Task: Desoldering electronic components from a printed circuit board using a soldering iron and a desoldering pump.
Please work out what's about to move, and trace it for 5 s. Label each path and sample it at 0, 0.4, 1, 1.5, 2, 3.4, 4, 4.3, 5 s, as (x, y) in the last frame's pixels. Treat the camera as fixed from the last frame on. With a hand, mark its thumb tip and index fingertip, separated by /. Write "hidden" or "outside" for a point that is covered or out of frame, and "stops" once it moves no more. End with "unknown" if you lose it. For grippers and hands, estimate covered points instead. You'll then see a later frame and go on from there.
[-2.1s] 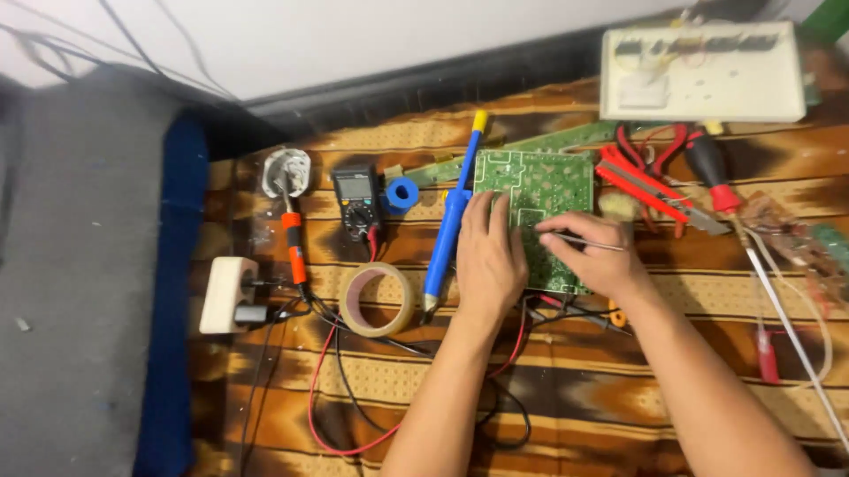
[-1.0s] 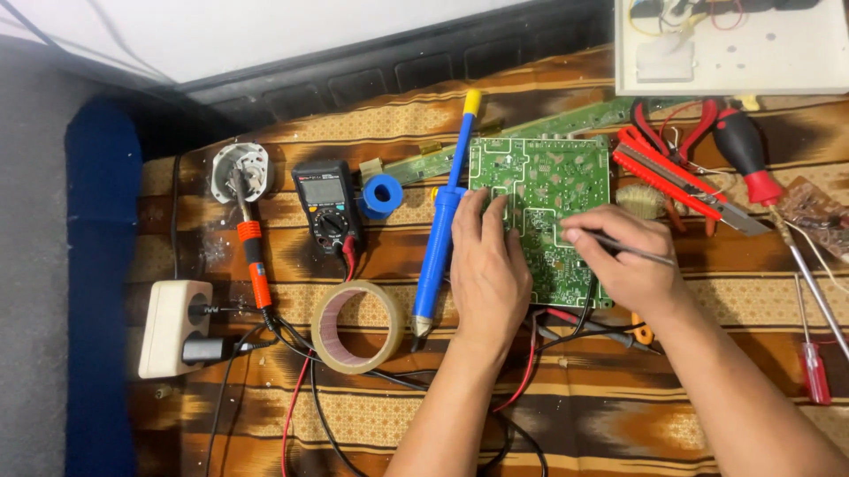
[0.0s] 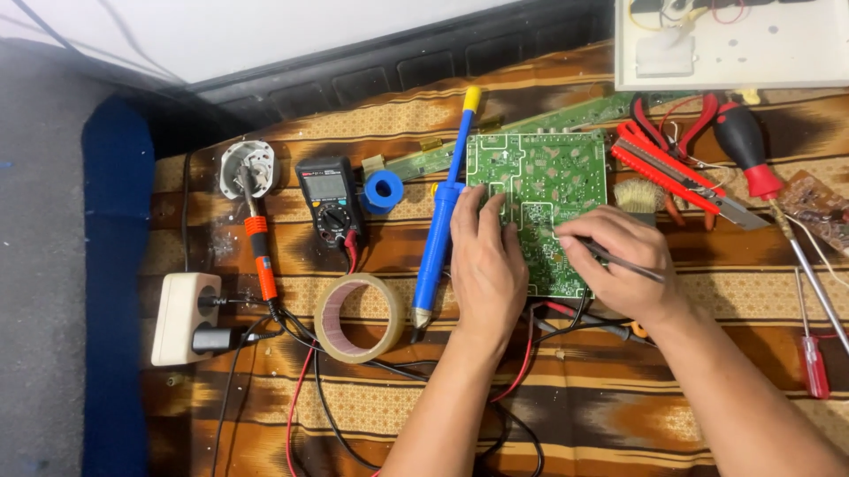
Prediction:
metal tweezers: (613, 258) (608, 265) (609, 262) (608, 249) (606, 256) (471, 233) (505, 262) (512, 269) hidden
red and black long-nose pliers: (673, 139) (673, 139) (673, 139) (673, 139) (673, 139) (673, 139) (673, 139) (676, 161) (791, 92)
left hand: (510, 227)/(502, 198) (511, 226)/(502, 199) (509, 226)/(501, 199) (510, 224)/(502, 199) (509, 223)/(502, 198) (453, 204)/(466, 211) (511, 225)/(520, 228) (522, 231)/(529, 235) (531, 240)/(534, 247)
right hand: (566, 236)/(554, 234) (558, 243)/(550, 242) (563, 241)/(554, 236) (561, 236)/(555, 225) (554, 238)/(548, 235) (603, 211)/(599, 204) (693, 162)/(682, 171) (687, 200)/(681, 157) (768, 140)/(795, 128)

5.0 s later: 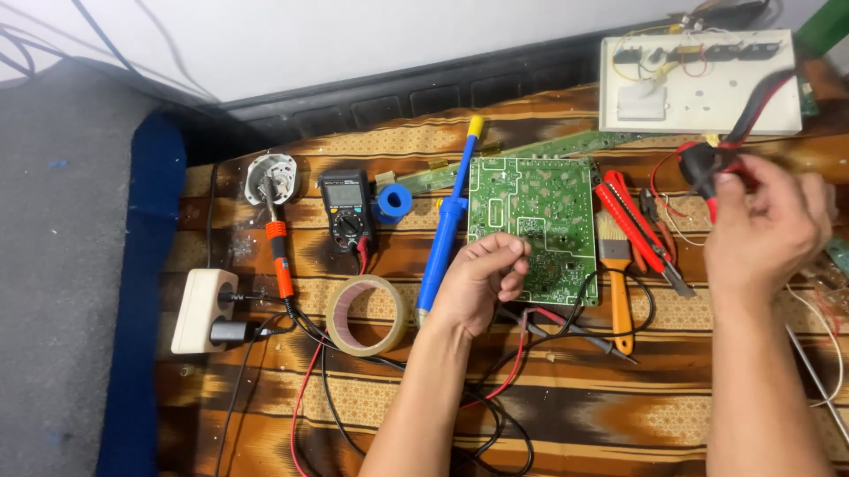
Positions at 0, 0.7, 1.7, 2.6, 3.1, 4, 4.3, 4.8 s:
red and black long-nose pliers: (746, 133) (585, 223) (550, 247) (552, 243) (553, 243) (652, 204) (651, 198) (557, 243)
left hand: (524, 248)/(526, 254) (509, 233)/(512, 234) (507, 230)/(514, 229) (509, 232)/(515, 232) (508, 232)/(514, 230) (498, 229)/(505, 231) (488, 226)/(507, 229) (493, 232)/(508, 232)
right hand: (729, 172)/(749, 162) (579, 253)/(586, 255) (547, 261)/(558, 266) (542, 253)/(564, 265) (541, 255)/(564, 268) (634, 205)/(649, 212) (642, 209)/(657, 210) (551, 257)/(560, 259)

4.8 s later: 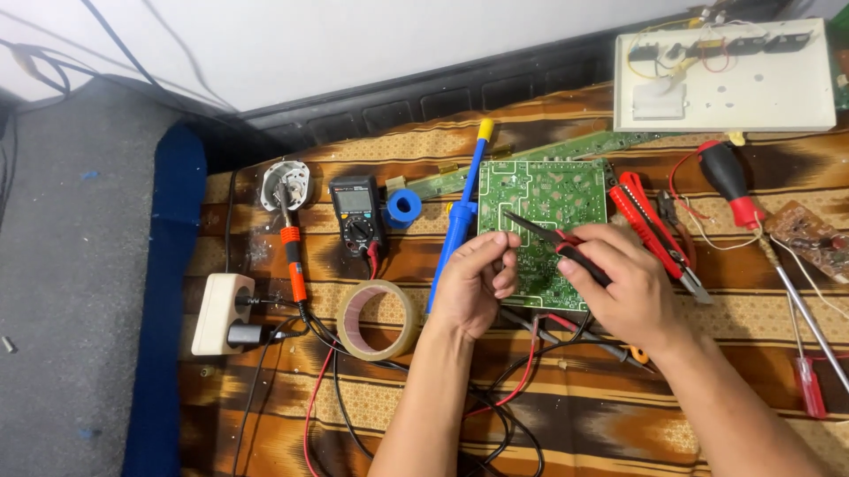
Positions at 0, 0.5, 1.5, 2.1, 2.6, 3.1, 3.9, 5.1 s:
metal tweezers: (500, 272) (503, 271) (508, 269) (495, 269) (570, 244) (600, 234) (632, 231) (687, 228)
red and black long-nose pliers: (565, 246) (563, 251) (684, 206) (658, 198) stops
red utility knife: (655, 232) (655, 232) (655, 232) (655, 232) (655, 232) (655, 232) (655, 232) (645, 203)
left hand: (501, 236)/(517, 236) (518, 237)/(521, 233) (499, 231)/(516, 226) (494, 229)/(503, 213) (509, 235)/(511, 244) (507, 234)/(508, 226) (507, 234)/(507, 223) (572, 287)/(527, 211)
right hand: (561, 261)/(570, 263) (555, 266)/(567, 277) (667, 216)/(687, 219) (513, 307)/(525, 259) (571, 274)/(573, 241) (586, 239)/(582, 233) (608, 224)/(602, 220) (640, 231)/(657, 222)

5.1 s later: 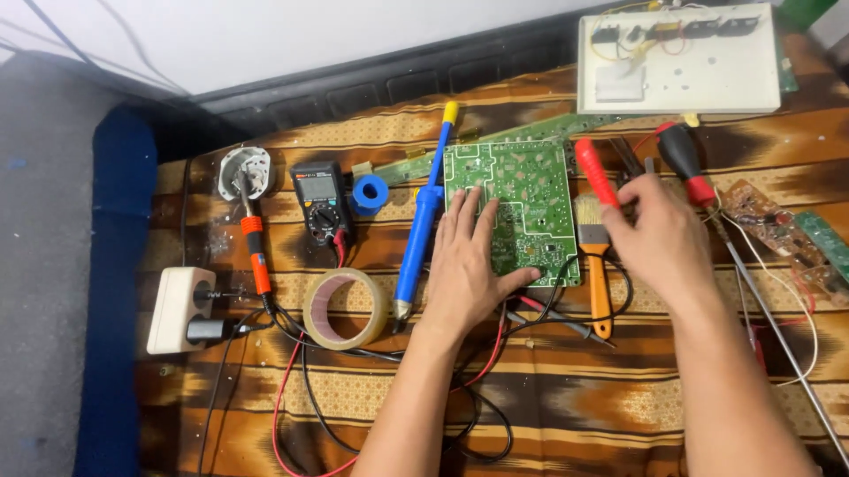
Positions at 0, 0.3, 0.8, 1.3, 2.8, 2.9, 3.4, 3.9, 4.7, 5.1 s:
red utility knife: (602, 184) (616, 166) (585, 215) (574, 245) (582, 267) (588, 263) (655, 209) (650, 180) (582, 241) (563, 241)
left hand: (539, 271)/(494, 196) (481, 238)/(474, 190) (480, 239)/(474, 192) (480, 240)/(475, 192) (489, 248)/(477, 198) (488, 247)/(476, 196) (480, 241)/(478, 195) (483, 239)/(483, 197) (488, 246)/(487, 205) (487, 245)/(484, 204)
right hand: (604, 214)/(620, 205) (592, 191)/(631, 145) (559, 207)/(569, 200) (547, 225)/(551, 210) (536, 225)/(531, 215) (533, 227)/(530, 218) (619, 185)/(622, 173) (624, 183)/(643, 155) (531, 216)/(530, 208) (530, 221)/(528, 211)

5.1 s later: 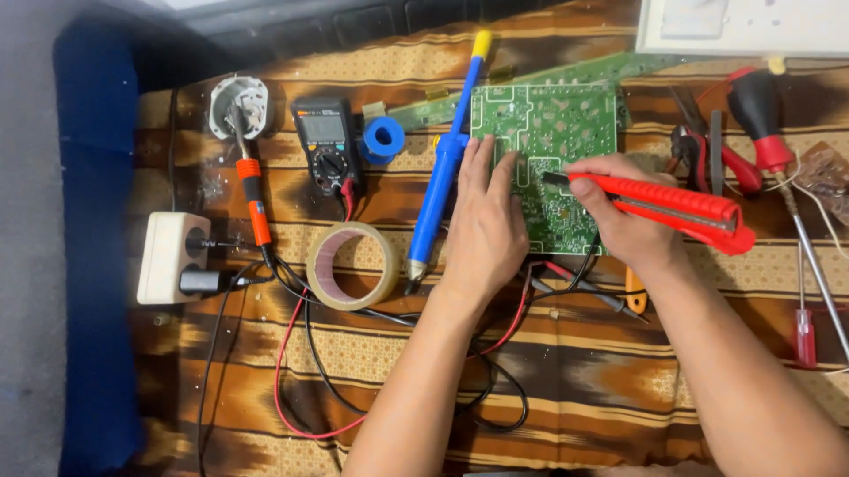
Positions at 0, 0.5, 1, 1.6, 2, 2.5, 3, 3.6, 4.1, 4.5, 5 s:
red utility knife: (657, 207) (654, 213) (654, 215) (660, 214) (655, 217) (643, 228) (648, 220) (653, 218) (653, 216) (652, 211) (659, 208)
right hand: (566, 179)/(565, 167) (564, 181)/(565, 170) (574, 188)/(569, 174) (581, 187)/(575, 172) (571, 183)/(572, 174) (564, 182)/(561, 176) (571, 177)/(563, 177) (578, 171)/(570, 167) (571, 169)/(563, 164) (580, 164)/(574, 151) (572, 167)/(565, 162)

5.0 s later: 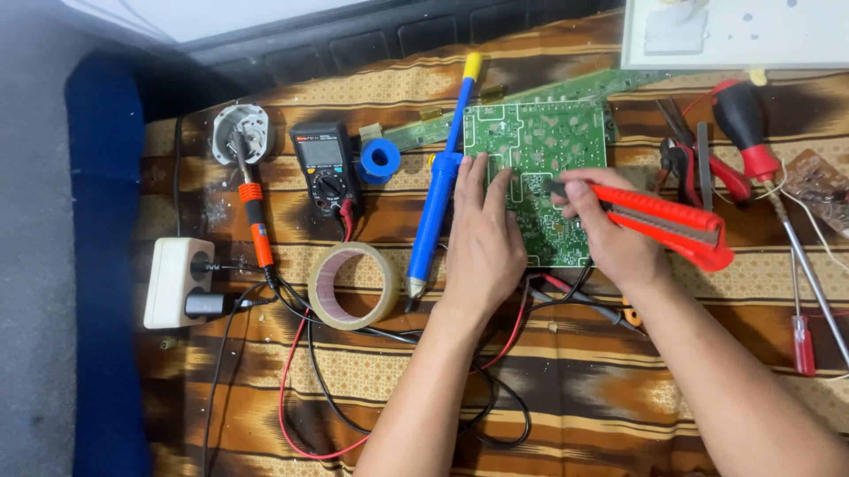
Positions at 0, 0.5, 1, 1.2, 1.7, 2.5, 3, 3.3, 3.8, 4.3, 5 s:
red utility knife: (647, 220) (651, 216) (656, 216) (646, 219) (643, 228) (626, 236) (640, 220) (643, 219) (630, 226) (634, 212) (683, 146)
left hand: (507, 217)/(509, 173) (492, 204)/(479, 155) (488, 204)/(483, 162) (500, 208)/(494, 168) (505, 212)/(499, 171) (503, 212)/(501, 173) (502, 211)/(500, 172) (492, 208)/(499, 174) (491, 207)/(493, 172) (495, 202)/(483, 174) (563, 255)/(563, 251)
right hand: (562, 183)/(555, 178) (565, 195)/(556, 197) (569, 196)/(558, 200) (559, 201)/(552, 206) (560, 201)/(551, 196) (548, 207)/(545, 191) (552, 208)/(544, 207) (550, 200)/(548, 195) (553, 204)/(552, 192) (554, 197)/(560, 178) (678, 169)/(700, 149)

